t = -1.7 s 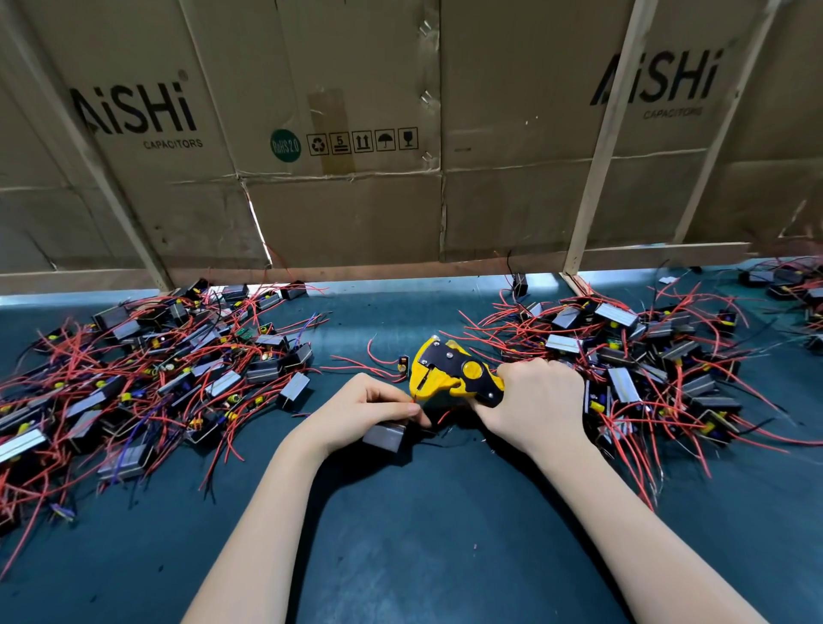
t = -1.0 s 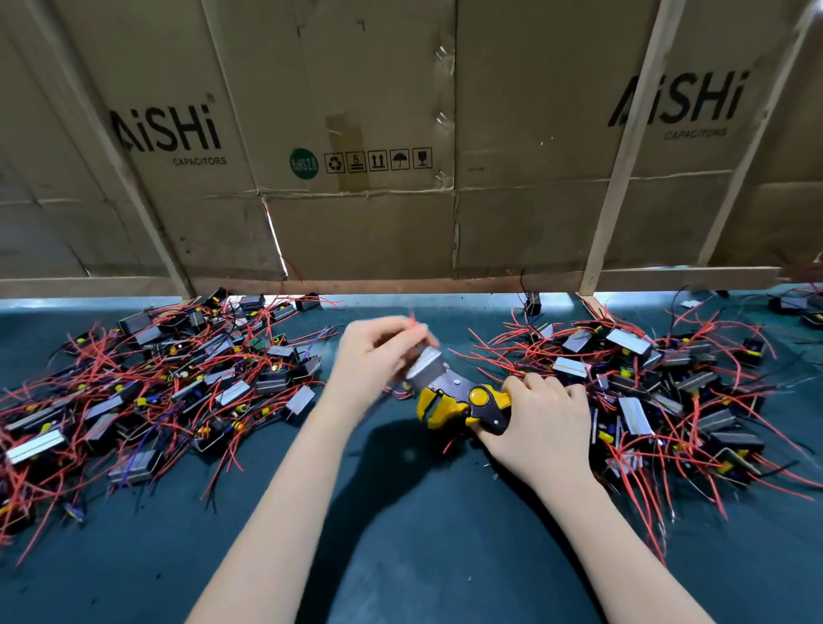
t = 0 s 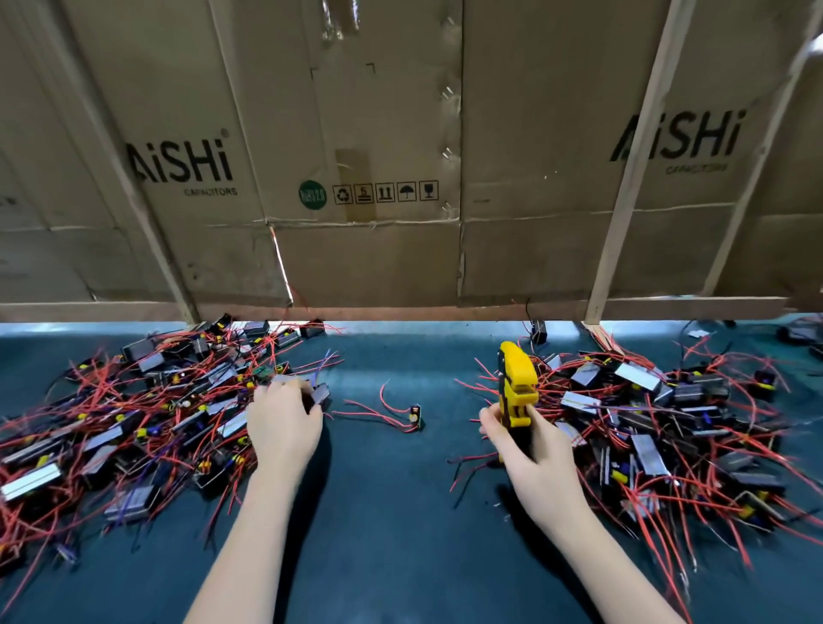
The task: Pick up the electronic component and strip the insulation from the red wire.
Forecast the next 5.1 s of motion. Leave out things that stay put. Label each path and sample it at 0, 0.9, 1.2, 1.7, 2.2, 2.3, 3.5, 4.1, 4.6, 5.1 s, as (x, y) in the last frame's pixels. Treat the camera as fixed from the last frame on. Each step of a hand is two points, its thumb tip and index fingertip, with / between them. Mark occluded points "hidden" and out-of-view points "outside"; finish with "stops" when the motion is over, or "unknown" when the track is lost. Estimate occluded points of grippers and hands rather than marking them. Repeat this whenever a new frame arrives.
yellow and black wire stripper: (517, 392) (469, 413) (499, 393) (523, 391) (526, 390) (525, 388) (522, 388) (522, 388) (524, 390) (550, 383)
black component with purple wire: (316, 394) (399, 428) (338, 404) (327, 399) stops
black component with red and black wires: hidden hidden hidden hidden hidden hidden hidden (231, 318) (420, 477) (412, 475)
left hand: (310, 402)/(305, 395) (412, 438)/(392, 426) (332, 381)/(312, 370) (272, 415)/(276, 401) (273, 415)/(283, 387) (264, 419)/(288, 403) (180, 327)/(182, 330) (267, 321)/(249, 305) (407, 468)/(420, 450) (421, 424)/(420, 446)
right hand: (486, 412)/(486, 427) (456, 432)/(484, 456) (470, 419)/(484, 444) (493, 409)/(486, 432) (491, 409)/(486, 433) (490, 409)/(486, 434) (490, 408)/(484, 430) (493, 407)/(485, 430) (493, 403)/(489, 430) (512, 394)/(510, 426)

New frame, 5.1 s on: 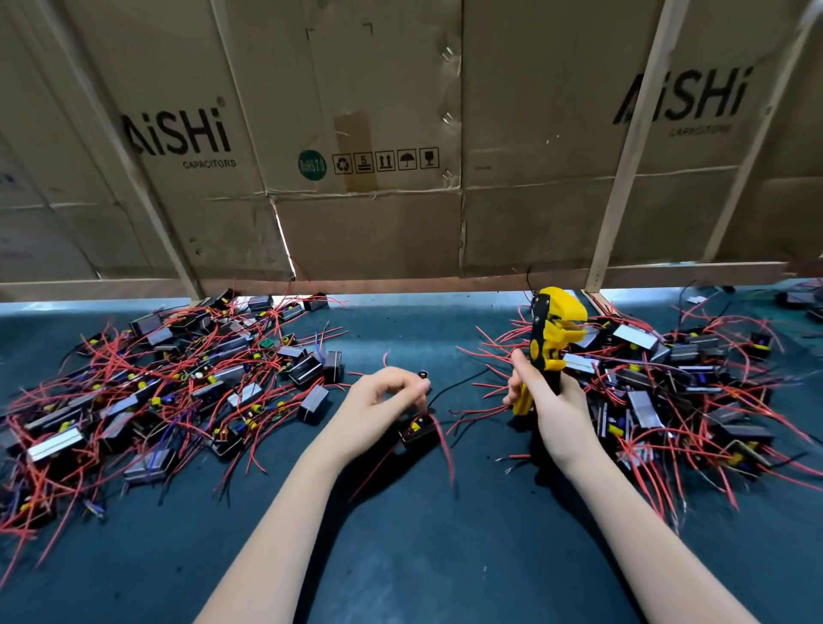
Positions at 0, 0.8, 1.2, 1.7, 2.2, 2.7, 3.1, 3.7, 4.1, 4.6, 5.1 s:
yellow and black wire stripper: (550, 342) (498, 358) (486, 368) (489, 370) (490, 368) (500, 361) (493, 362) (486, 371) stops
black component with red and black wires: (418, 431) (390, 430) (370, 431) (370, 435) (369, 437) (444, 366) (536, 309) stops
left hand: (425, 386)/(425, 407) (421, 395)/(427, 410) (409, 387)/(414, 404) (412, 390)/(413, 407) (410, 393)/(411, 410) (466, 308)/(468, 319) (468, 327)/(478, 321) (290, 369)/(297, 358) (217, 371)/(208, 363) (225, 388)/(231, 381) (212, 353)/(211, 342)
right hand: (514, 353)/(512, 385) (494, 378)/(535, 392) (488, 404)/(534, 399) (491, 403)/(536, 409) (490, 402)/(535, 412) (493, 378)/(527, 388) (489, 382)/(524, 393) (481, 390)/(524, 402) (486, 394)/(525, 402) (485, 397)/(523, 405) (483, 400)/(520, 405)

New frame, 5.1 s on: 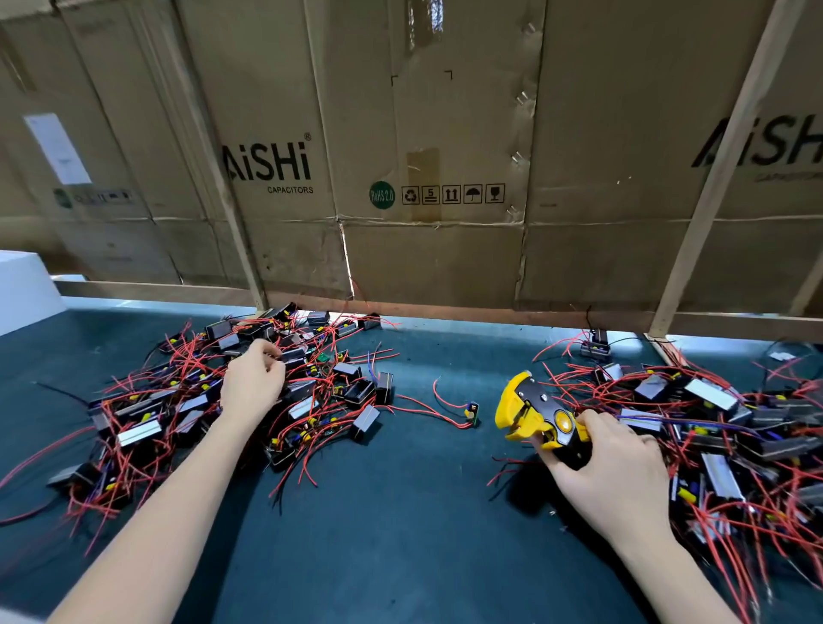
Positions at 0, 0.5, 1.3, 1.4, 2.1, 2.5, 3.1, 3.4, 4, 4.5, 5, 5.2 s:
yellow and black wire stripper: (543, 417) (540, 418) (545, 418) (544, 417) (544, 419) (542, 419) (560, 409) (563, 404) (555, 409) (544, 409) (530, 412) (528, 412)
silver-topped component with red wires: (139, 434) (139, 434) (139, 434) (139, 434) (155, 429) (180, 358) (478, 469) (471, 462) (444, 457) (455, 457) (445, 478) (444, 478)
loose red wire: hidden hidden hidden hidden hidden hidden (414, 526) (400, 528) (415, 548) stops
left hand: (275, 363)/(275, 352) (291, 375)/(287, 345) (215, 429)/(201, 412) (230, 427)/(222, 403) (219, 424)/(203, 420) (181, 357)/(166, 351) (472, 449)/(469, 448) (449, 432)/(463, 436) (467, 461)/(444, 449) (471, 442)/(479, 443) (466, 441)/(472, 451) (467, 439)/(472, 449)
right hand: (538, 442)/(577, 451) (532, 443)/(577, 453) (538, 449)/(579, 453) (537, 449)/(579, 454) (535, 447)/(580, 454) (534, 445)/(579, 454) (543, 431)/(584, 449) (543, 425)/(584, 447) (541, 432)/(590, 449) (543, 439)/(590, 447) (537, 448)/(582, 440) (537, 450)/(579, 442)

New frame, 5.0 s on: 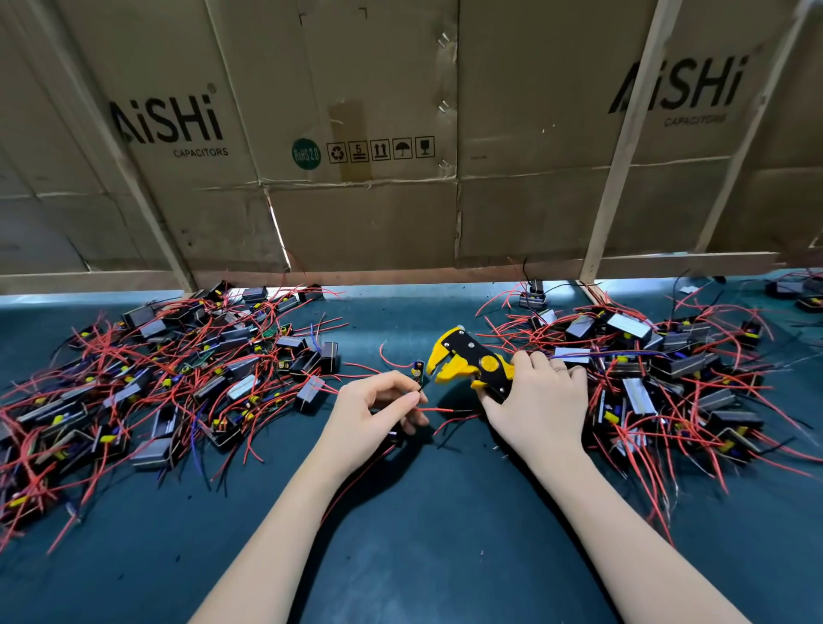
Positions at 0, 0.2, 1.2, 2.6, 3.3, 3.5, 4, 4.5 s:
yellow and black wire stripper: (473, 363) (471, 363) (470, 367) (476, 367) (476, 369) (464, 380) (449, 377) (493, 347)
silver-topped component with red wires: (392, 435) (392, 435) (391, 440) (388, 441) (387, 433) (375, 415) (681, 345) (699, 426)
left hand: (412, 397)/(418, 405) (413, 395)/(419, 404) (423, 404)/(423, 409) (414, 397)/(412, 404) (409, 403)/(406, 403) (376, 372)/(374, 382) (609, 327)/(617, 279) (290, 326)/(308, 319)
right hand: (481, 396)/(521, 383) (481, 397)/(519, 384) (485, 408)/(522, 407) (488, 404)/(524, 400) (484, 401)/(524, 387) (475, 414)/(511, 390) (487, 412)/(506, 385) (479, 360)/(512, 382)

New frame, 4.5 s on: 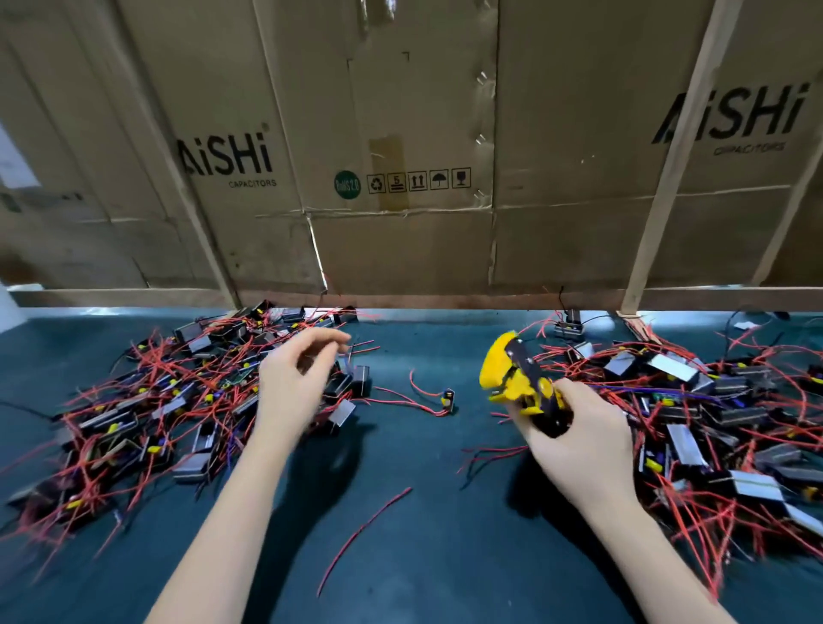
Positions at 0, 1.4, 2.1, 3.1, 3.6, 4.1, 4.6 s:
yellow and black wire stripper: (525, 382) (550, 372) stops
left hand: (324, 351)/(341, 345) (263, 372)/(266, 362) (270, 379)/(273, 356) (267, 457)/(255, 419) (284, 454)/(259, 414) (277, 446)/(253, 434) (252, 301)/(226, 306)
right hand: (510, 395)/(544, 420) (516, 384)/(514, 415) stops

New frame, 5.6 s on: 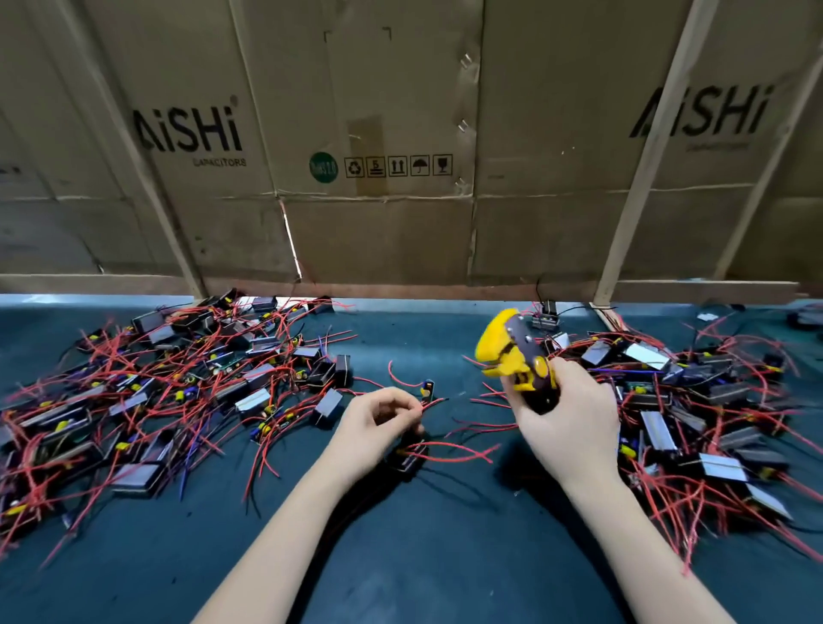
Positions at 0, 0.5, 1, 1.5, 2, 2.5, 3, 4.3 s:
yellow and black wire stripper: (518, 359) (492, 385) (484, 389) (481, 389) (482, 390) (496, 387) (476, 398) (495, 383)
black component with red wires: (408, 459) (412, 464) (411, 466) (410, 468) (405, 474) (392, 473) (403, 479) (397, 491)
left hand: (415, 416)/(419, 418) (425, 417)/(425, 422) (424, 417)/(427, 424) (427, 423)/(431, 428) (436, 430)/(435, 435) (429, 422)/(429, 430) (429, 417)/(430, 425) (411, 419)/(408, 428)
right hand: (509, 381)/(539, 398) (507, 423)/(542, 406) (497, 429)/(533, 413) (493, 426)/(530, 420) (496, 427)/(530, 417) (506, 421)/(544, 412) (490, 433)/(525, 422) (500, 412)/(536, 407)

